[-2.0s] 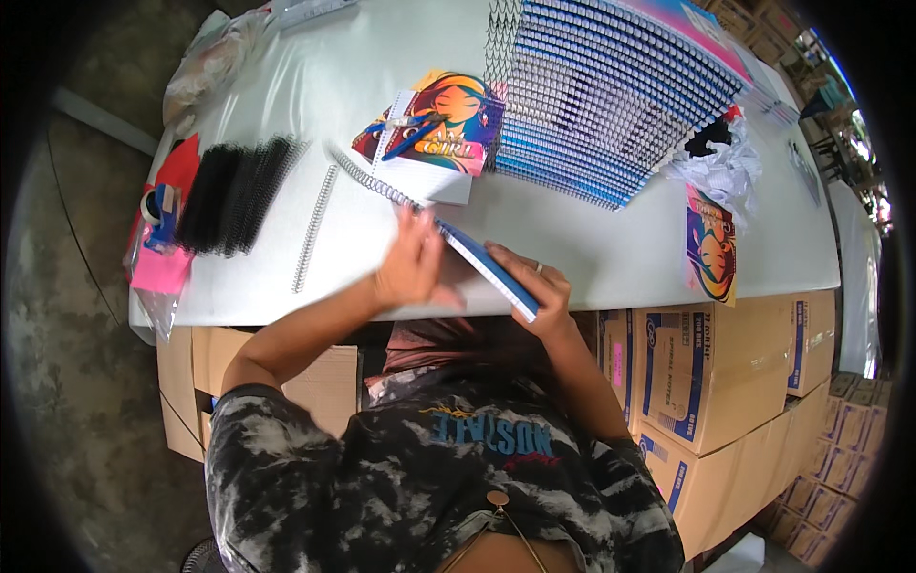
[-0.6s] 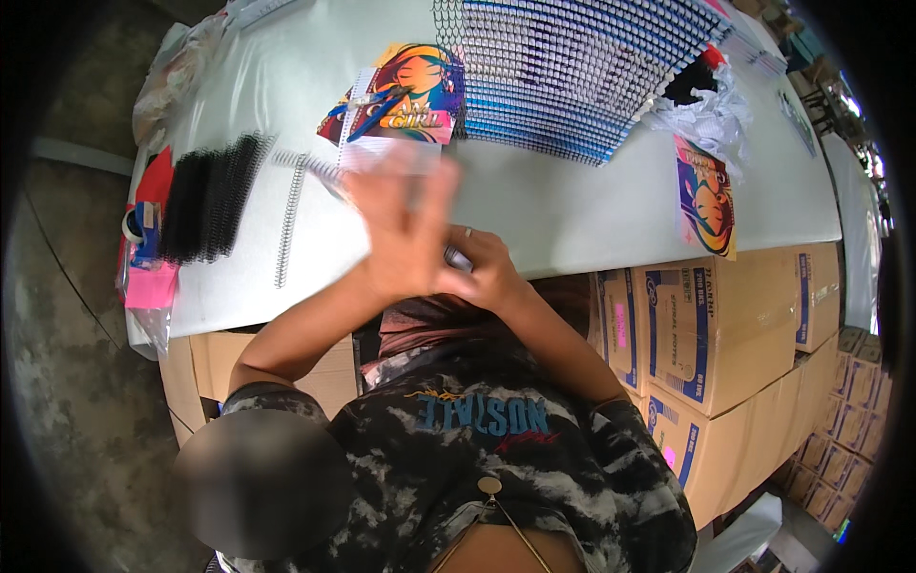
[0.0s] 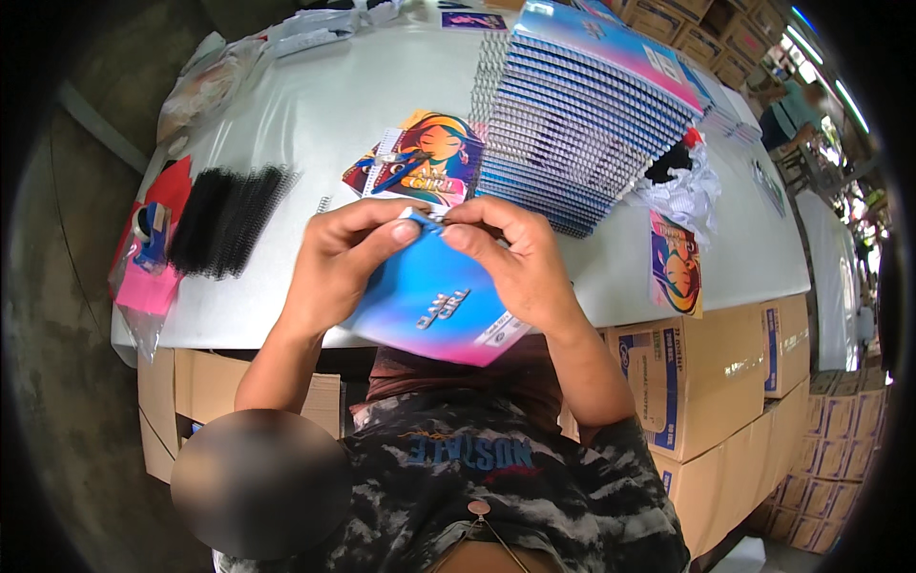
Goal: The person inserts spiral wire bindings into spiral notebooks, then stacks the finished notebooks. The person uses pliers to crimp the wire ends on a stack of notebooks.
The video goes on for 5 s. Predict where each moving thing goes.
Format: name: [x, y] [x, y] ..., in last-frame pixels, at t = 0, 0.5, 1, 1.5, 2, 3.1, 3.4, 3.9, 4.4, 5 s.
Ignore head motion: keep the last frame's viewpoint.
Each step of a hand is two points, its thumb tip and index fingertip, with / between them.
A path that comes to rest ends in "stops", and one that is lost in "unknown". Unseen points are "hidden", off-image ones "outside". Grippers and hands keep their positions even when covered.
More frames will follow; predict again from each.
blue and pink notebook: [437, 298] [457, 272] [628, 18] [615, 45] stops
black spiral wire coil: [465, 236] [521, 242] [610, 56] [606, 64] stops
blue and pink notebook: hidden hidden [746, 183] [746, 183] [746, 183] [742, 195] [749, 240] [738, 297] [768, 293] [584, 362]
left hand: [410, 229]/[420, 214] [448, 214]/[449, 185] outside [458, 287]/[463, 256] [459, 319]/[457, 292] [457, 323]/[462, 296] [454, 326]/[455, 304] [463, 323]/[469, 310] [464, 329]/[467, 302] [486, 386]/[505, 348]
right hand: [445, 235]/[446, 228] [496, 215]/[504, 203] [683, 90]/[707, 101] [700, 219]/[720, 225] [699, 232]/[711, 234] [716, 211]/[730, 213] [721, 255]/[735, 258] [715, 295]/[719, 303] [747, 342]/[739, 334] [618, 347]/[613, 352]

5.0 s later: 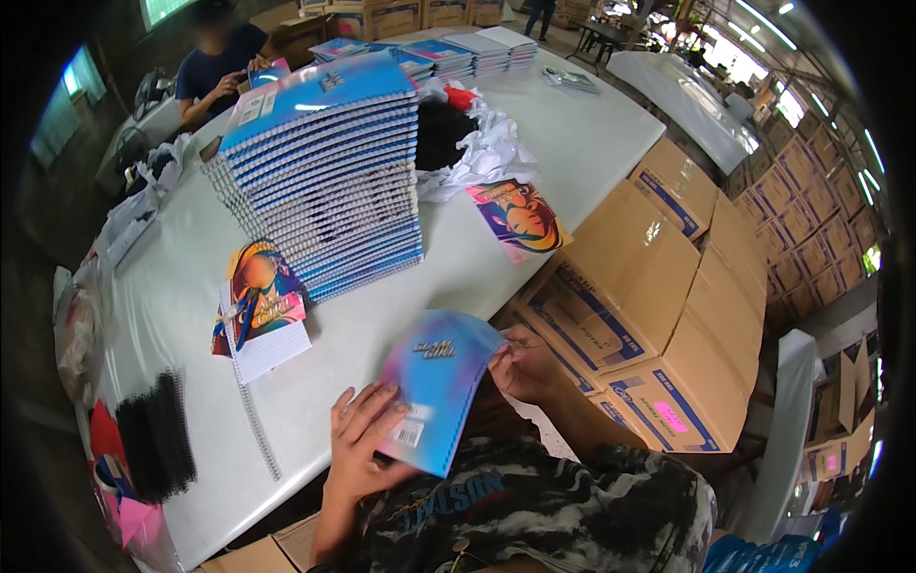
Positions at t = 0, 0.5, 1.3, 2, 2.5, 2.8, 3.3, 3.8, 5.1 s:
blue and pink notebook: [434, 390] [303, 371] [302, 339] [319, 370] [316, 362] [303, 349] [284, 358] [275, 359] [270, 364]
colorful illustrated cover sheet: [518, 218] [527, 217] [356, 363] [326, 366] [325, 360] [324, 357] [318, 350] [313, 346] [312, 355]
black spiral wire coil: [255, 423] [255, 423] [255, 423] [255, 423] [255, 423] [255, 423] [232, 382] [288, 430] [220, 420]
left hand: [414, 444]/[401, 406] [297, 436]/[297, 430] [331, 412]/[299, 386] [294, 393]/[278, 388] [302, 395]/[295, 388] [296, 384]/[275, 365] [263, 400]/[245, 381] [281, 432]/[274, 411] [211, 358]/[226, 377]
right hand: [506, 327]/[502, 336] [550, 230]/[562, 233] [411, 299]/[419, 274] [366, 351]/[364, 340] [364, 358]/[363, 342] [344, 336]/[337, 319] [353, 321]/[337, 308] [348, 319]/[332, 301] [350, 330]/[332, 320]

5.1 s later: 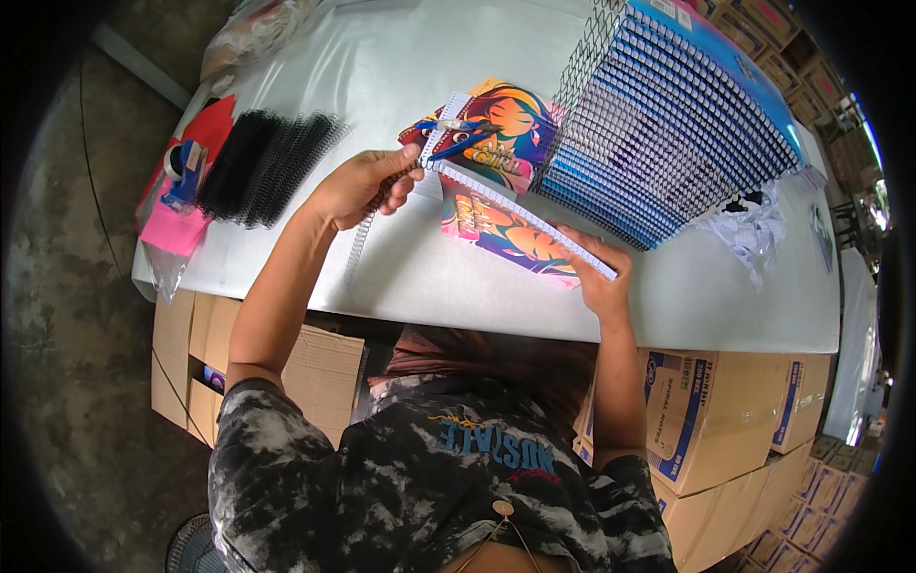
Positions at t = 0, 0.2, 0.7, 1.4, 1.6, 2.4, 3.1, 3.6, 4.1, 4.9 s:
blue and pink notebook: [518, 229] [516, 231] [506, 259] [487, 266] [481, 274] [476, 290] [478, 274] [460, 238] [481, 243] [462, 263]
colorful illustrated cover sheet: [510, 235] [508, 237] [494, 262] [473, 267] [470, 279] hidden hidden [438, 225] [477, 206] hidden
black spiral wire coil: [372, 212] [384, 174] [425, 202] [370, 191] [387, 194] [417, 231] [412, 214] [433, 202] [509, 214] [519, 237]
left hand: [412, 148]/[410, 176] [431, 180]/[427, 153] [422, 209]/[425, 188] [423, 286]/[403, 207] [437, 296]/[408, 217] [459, 314]/[433, 227] [460, 339]/[459, 264] [489, 361]/[503, 273] [465, 331]/[447, 243] [445, 223]/[457, 203]
right hand: [562, 251]/[560, 228] [562, 251]/[559, 229] [547, 278]/[540, 255] [527, 293]/[519, 266] [518, 299]/[511, 271] [494, 305]/[497, 275] [490, 293]/[488, 269] [480, 284]/[486, 249] [436, 344]/[458, 245] [475, 240]/[490, 220]

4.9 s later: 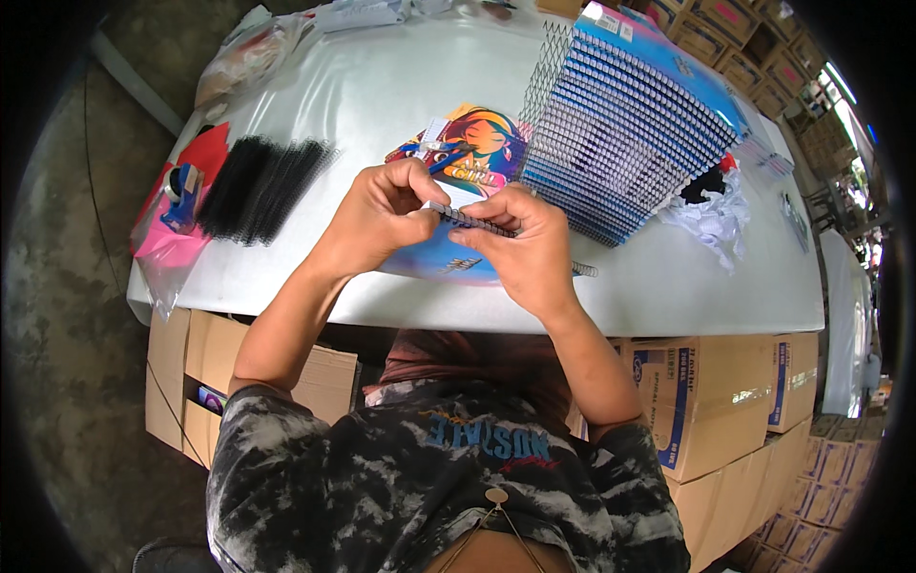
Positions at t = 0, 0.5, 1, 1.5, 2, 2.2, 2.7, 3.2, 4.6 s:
blue and pink notebook: [447, 255] [503, 209] [509, 221] [551, 191] [698, 227] [738, 33] [681, 54] [665, 62] [665, 62]
black spiral wire coil: [494, 228] [565, 233] [549, 256] [606, 255] [746, 238] [720, 172] [657, 72] [662, 79] [662, 79]
notebook with illustrated cover: [477, 150] [477, 150] [477, 150] [477, 150] [477, 150] [477, 150] [477, 150] [477, 150] [495, 208]
left hand: [431, 221]/[441, 203] [438, 171]/[432, 148] [450, 224]/[447, 208] [429, 222]/[422, 188] [564, 190]/[556, 162] outside [575, 12]/[561, 15] [451, 177]/[466, 145] [424, 227]/[428, 192]
right hand: [457, 235]/[469, 217] [580, 169]/[568, 146] [574, 180]/[559, 156] [569, 237]/[568, 206] [725, 264]/[763, 247] [816, 207]/[838, 212] [739, 116]/[730, 104] [686, 214]/[706, 201] [529, 248]/[533, 236]

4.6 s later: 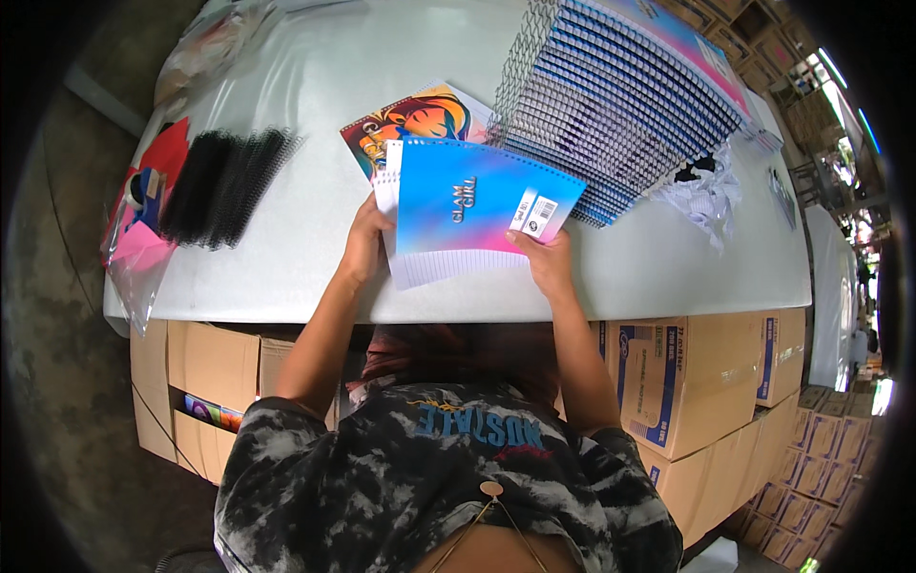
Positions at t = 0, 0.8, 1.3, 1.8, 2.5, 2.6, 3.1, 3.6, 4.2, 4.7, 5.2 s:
notebook with illustrated cover: [472, 203] [464, 216] [457, 228] [474, 230] [483, 218] [481, 217] [442, 253] [473, 290] [479, 226] [480, 228] [473, 234]
black spiral wire coil: hidden hidden hidden [276, 178] [308, 179] [321, 166] [385, 234] [331, 248] [383, 175] [378, 181] [335, 231]
left hand: [396, 216]/[398, 176] [410, 237]/[405, 203] [393, 245]/[395, 217] [264, 213]/[249, 208] [292, 175]/[313, 175] [310, 185]/[330, 196] [410, 229]/[393, 222] [444, 282]/[444, 235] [388, 194]/[395, 184] [377, 183]/[377, 211] [369, 167]/[372, 209]
right hand: [510, 232]/[513, 219] [500, 233]/[512, 215] [499, 234]/[499, 223] [515, 242]/[513, 220] [523, 231]/[524, 208] [521, 234]/[522, 211] [456, 305]/[442, 282] [507, 254]/[508, 218] [522, 240]/[518, 216] [525, 238]/[522, 218] [518, 257]/[513, 237]

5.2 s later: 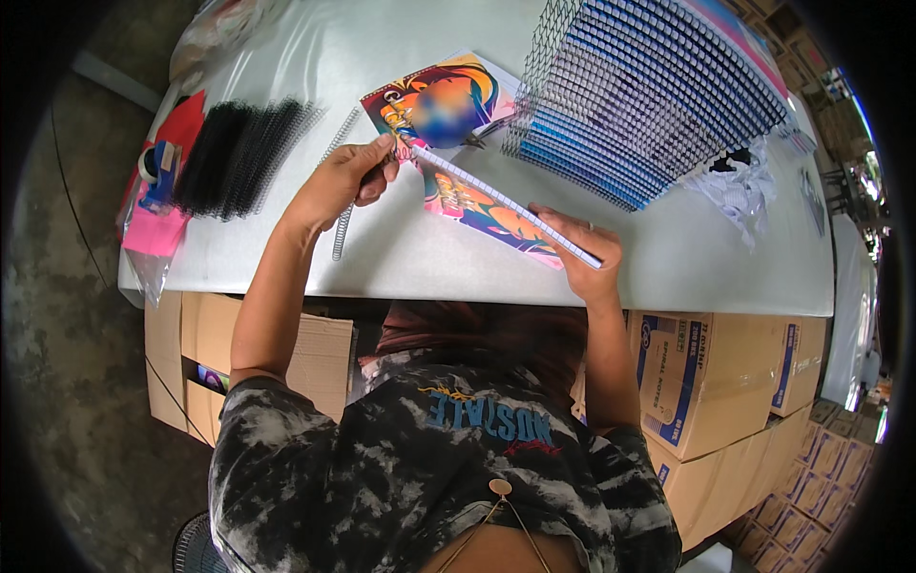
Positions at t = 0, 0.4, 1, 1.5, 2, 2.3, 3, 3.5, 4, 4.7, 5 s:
notebook with illustrated cover: [498, 209] [504, 221] [488, 230] [478, 248] [474, 258] [484, 260] [465, 250] [449, 207] [424, 198] [504, 229] [497, 211]
black spiral wire coil: [351, 201] [406, 169] [412, 166] [356, 178] [360, 168] [391, 176] [385, 183] [419, 168] [417, 172] [557, 191] [556, 189]
left hand: [388, 135]/[391, 179] [399, 177]/[401, 161] [412, 187]/[418, 122] [430, 262]/[380, 176] [437, 279]/[405, 190] [453, 315]/[454, 234] [471, 298]/[433, 201] [470, 325]/[482, 247] [498, 336]/[506, 250] [496, 175]/[510, 159] [479, 164]/[490, 151]
right hand: [545, 237]/[541, 215] [540, 244]/[539, 223] [532, 252]/[526, 227] [511, 266]/[507, 239] [497, 272]/[501, 243] [496, 266]/[499, 236] [484, 262]/[484, 235] [480, 256]/[480, 221] [467, 259]/[471, 214] [530, 203]/[539, 186] [520, 192]/[543, 173]

